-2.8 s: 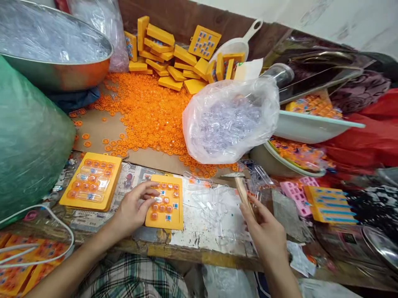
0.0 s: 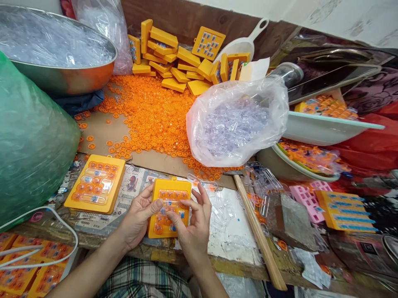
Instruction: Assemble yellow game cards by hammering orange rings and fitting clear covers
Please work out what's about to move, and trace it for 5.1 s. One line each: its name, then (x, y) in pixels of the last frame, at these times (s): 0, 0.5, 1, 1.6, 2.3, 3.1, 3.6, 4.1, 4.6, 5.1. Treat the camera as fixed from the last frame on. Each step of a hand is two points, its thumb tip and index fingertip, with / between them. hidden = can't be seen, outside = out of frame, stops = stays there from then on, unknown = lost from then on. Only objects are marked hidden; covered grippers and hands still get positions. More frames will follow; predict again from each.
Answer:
yellow game card with orange rings: (170, 209) (167, 208) (167, 209) (161, 203) (163, 200) (164, 198) (167, 203) (166, 203) (162, 203) (167, 206)
clear plastic cover strip: (171, 204) (168, 204) (168, 206) (161, 195) (162, 190) (164, 194) (168, 202) (166, 195) (161, 194) (167, 197)
clear plastic cover strip: hidden hidden hidden hidden (194, 179) (165, 219) (168, 222) (167, 223) (163, 221) (168, 225)
left hand: (164, 199)/(165, 182) (162, 200)/(159, 178) (166, 202)/(162, 182) (157, 190)/(154, 181) (161, 208)/(159, 184) (172, 221)/(159, 195) (173, 226)/(163, 200) (172, 222)/(164, 195) (168, 219)/(157, 189) (171, 224)/(163, 197)
right hand: (171, 208)/(180, 201) (173, 208)/(176, 207) (175, 205)/(185, 205) (202, 186)/(197, 180) (199, 182)/(190, 175) (177, 221)/(175, 219) (177, 225)/(192, 221) (251, 165)/(245, 162) (218, 137)/(216, 129) (245, 128)/(237, 118)

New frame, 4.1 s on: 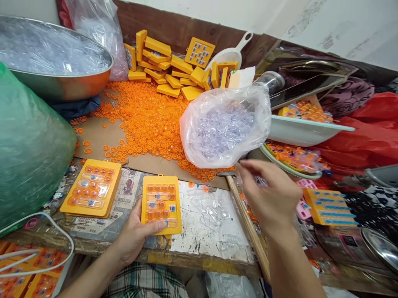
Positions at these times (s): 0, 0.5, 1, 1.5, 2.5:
left hand: (166, 222)/(159, 197) (163, 220)/(152, 192) (166, 224)/(158, 199) (167, 224)/(160, 198) (169, 221)/(162, 196)
right hand: (238, 166)/(233, 163) (209, 140)/(207, 133) (233, 132)/(225, 122) (228, 129)/(226, 121) (223, 141)/(217, 138)

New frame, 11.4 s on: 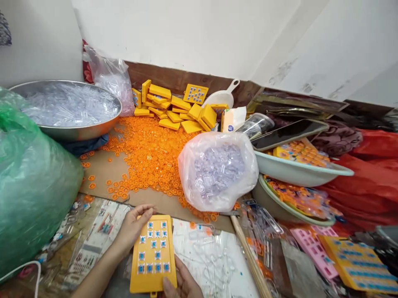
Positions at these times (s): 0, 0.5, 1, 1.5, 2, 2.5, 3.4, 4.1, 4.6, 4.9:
wooden-handled hammer: (249, 257) (249, 257) (249, 257) (247, 248) (202, 267) (191, 267) (206, 271) (198, 269) (195, 270) (186, 273)
yellow game card with blue squares: (154, 252) (162, 265) (151, 261) stops
left hand: (154, 206)/(154, 205) outside (126, 197)/(130, 197) (141, 199)/(145, 196) (149, 209)/(155, 203) (163, 240)/(168, 218) (147, 194)/(151, 195) (147, 199)/(153, 199) (155, 239)/(165, 219) (154, 237)/(159, 214)

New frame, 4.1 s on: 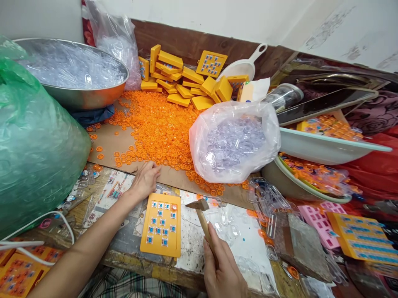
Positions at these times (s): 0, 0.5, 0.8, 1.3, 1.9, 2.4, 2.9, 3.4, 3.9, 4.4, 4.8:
wooden-handled hammer: (207, 233) (207, 232) (196, 234) (207, 235) (191, 234) (203, 231) (202, 239) (179, 231) (195, 234) (202, 244) (204, 248)
left hand: (158, 172)/(163, 172) (166, 206)/(177, 188) (165, 204)/(171, 184) (159, 172)/(162, 173) (161, 205)/(166, 188) (160, 177)/(164, 174) (161, 180)/(167, 177) (152, 204)/(159, 187) (132, 163)/(136, 163) (153, 178)/(158, 176) (172, 217)/(183, 201)
right hand: (206, 245)/(209, 222) (204, 247)/(207, 222) (197, 246)/(194, 220) (203, 248)/(207, 225) (192, 247)/(190, 224) (198, 242)/(204, 219) (198, 248)/(202, 225) (183, 243)/(178, 219) (194, 242)/(197, 219) (199, 253)/(202, 230) (201, 262)/(205, 240)

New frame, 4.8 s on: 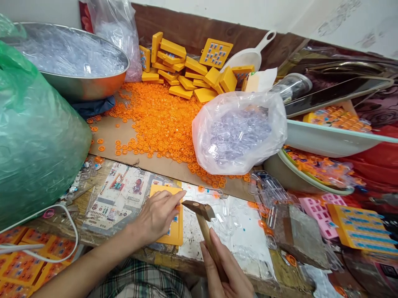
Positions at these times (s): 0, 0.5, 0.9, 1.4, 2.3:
left hand: (176, 208)/(186, 192) (175, 207)/(182, 188) (163, 158)/(164, 156) (166, 175)/(171, 173) (161, 169)/(164, 167)
right hand: (204, 251)/(209, 230) (202, 251)/(200, 226) (209, 248)/(214, 227) stops

